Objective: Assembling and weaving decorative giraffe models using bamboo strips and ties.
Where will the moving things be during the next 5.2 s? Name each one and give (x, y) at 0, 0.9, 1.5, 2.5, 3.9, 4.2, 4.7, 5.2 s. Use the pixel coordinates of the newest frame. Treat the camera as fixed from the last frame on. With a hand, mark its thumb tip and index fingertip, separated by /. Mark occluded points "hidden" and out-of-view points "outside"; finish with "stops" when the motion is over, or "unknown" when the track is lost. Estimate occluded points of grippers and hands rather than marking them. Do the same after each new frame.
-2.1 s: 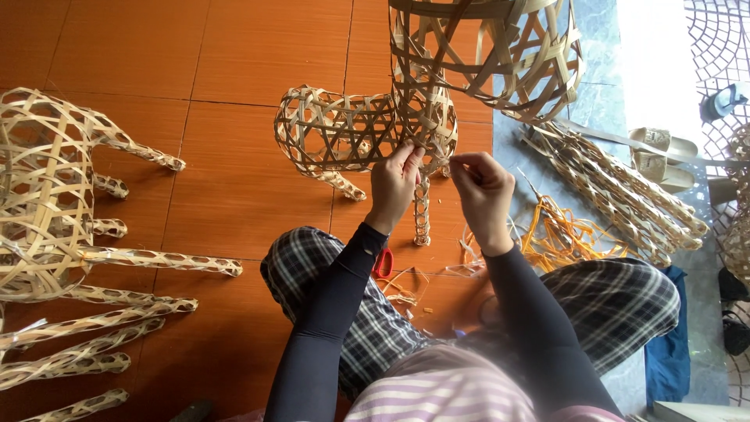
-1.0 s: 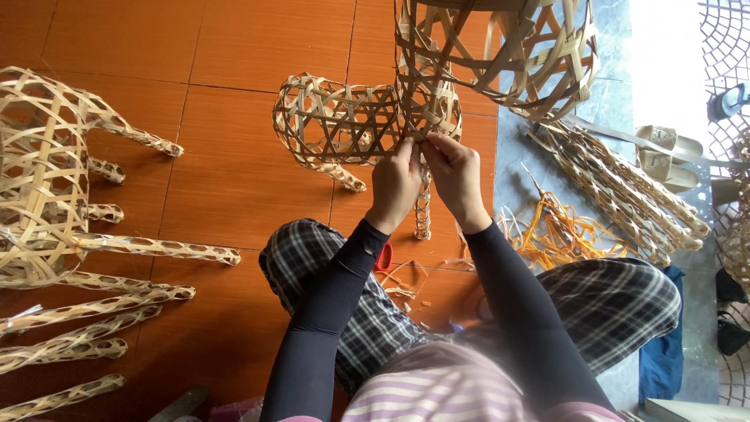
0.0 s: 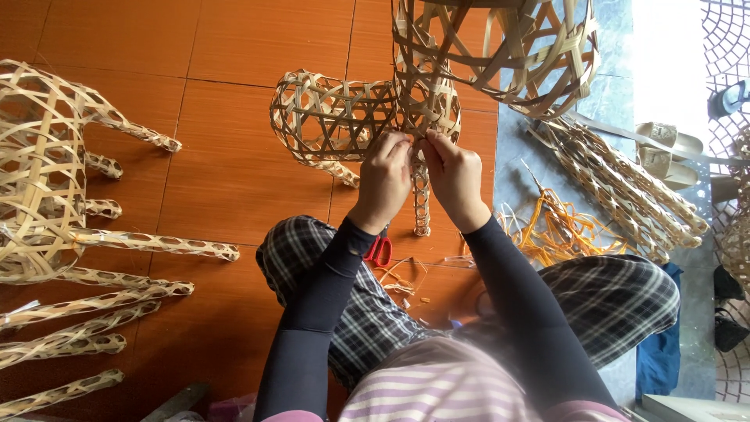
woven bamboo giraffe model with long neck: (423, 90) (426, 94) (425, 97) (436, 97) (398, 85) (403, 87) (400, 99) (418, 107)
thin white tie strip: (418, 140) (418, 185) (404, 238) (409, 239) (428, 199) (476, 167) (463, 205) (482, 202)
left hand: (405, 153)/(408, 145) (428, 160)/(428, 152) (429, 167)/(422, 164) (410, 162)/(408, 163) (413, 163)/(412, 155) (412, 163)/(409, 157) (408, 151)/(406, 140) (411, 156)/(413, 138)
right hand: (423, 141)/(426, 135) (412, 219)/(412, 182) (430, 169)/(428, 162) (452, 149)/(457, 155) (417, 174)/(426, 171) (441, 174)/(430, 141) (418, 174)/(419, 155) (423, 169)/(417, 156)

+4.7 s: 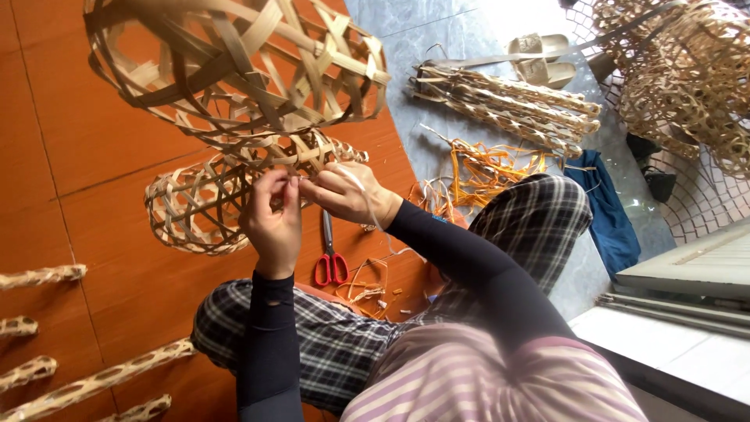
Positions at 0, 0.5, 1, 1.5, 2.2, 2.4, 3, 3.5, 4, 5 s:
woven bamboo giraffe model with long neck: (255, 138) (269, 141) (272, 143) (266, 144) (256, 116) (248, 109) (264, 116) (267, 122) (272, 119) (272, 126)
red-handled scissors: (329, 251) (329, 251) (329, 251) (329, 251) (346, 244) (351, 242) (379, 257) (359, 211) (310, 189) (393, 173)
thin white tie strip: (368, 205) (381, 196) (395, 201) (373, 245) (316, 252) (317, 244) (327, 263) (339, 280) (333, 270) (351, 265)
left hand: (294, 180)/(284, 172) (297, 184)/(284, 171) (302, 188)/(302, 194) (306, 183)/(295, 196) (302, 178)/(296, 175) (296, 174)/(290, 171) (303, 181)/(300, 180) (302, 180)/(306, 184) stops
right hand: (313, 197)/(301, 182) (315, 191)/(303, 182) (321, 169)/(320, 163) (320, 219)/(307, 209) (324, 267)/(322, 255) (362, 255)/(351, 241) (384, 262)/(386, 258) (394, 228)/(385, 221) (344, 202)/(342, 200) (399, 190)/(401, 176)

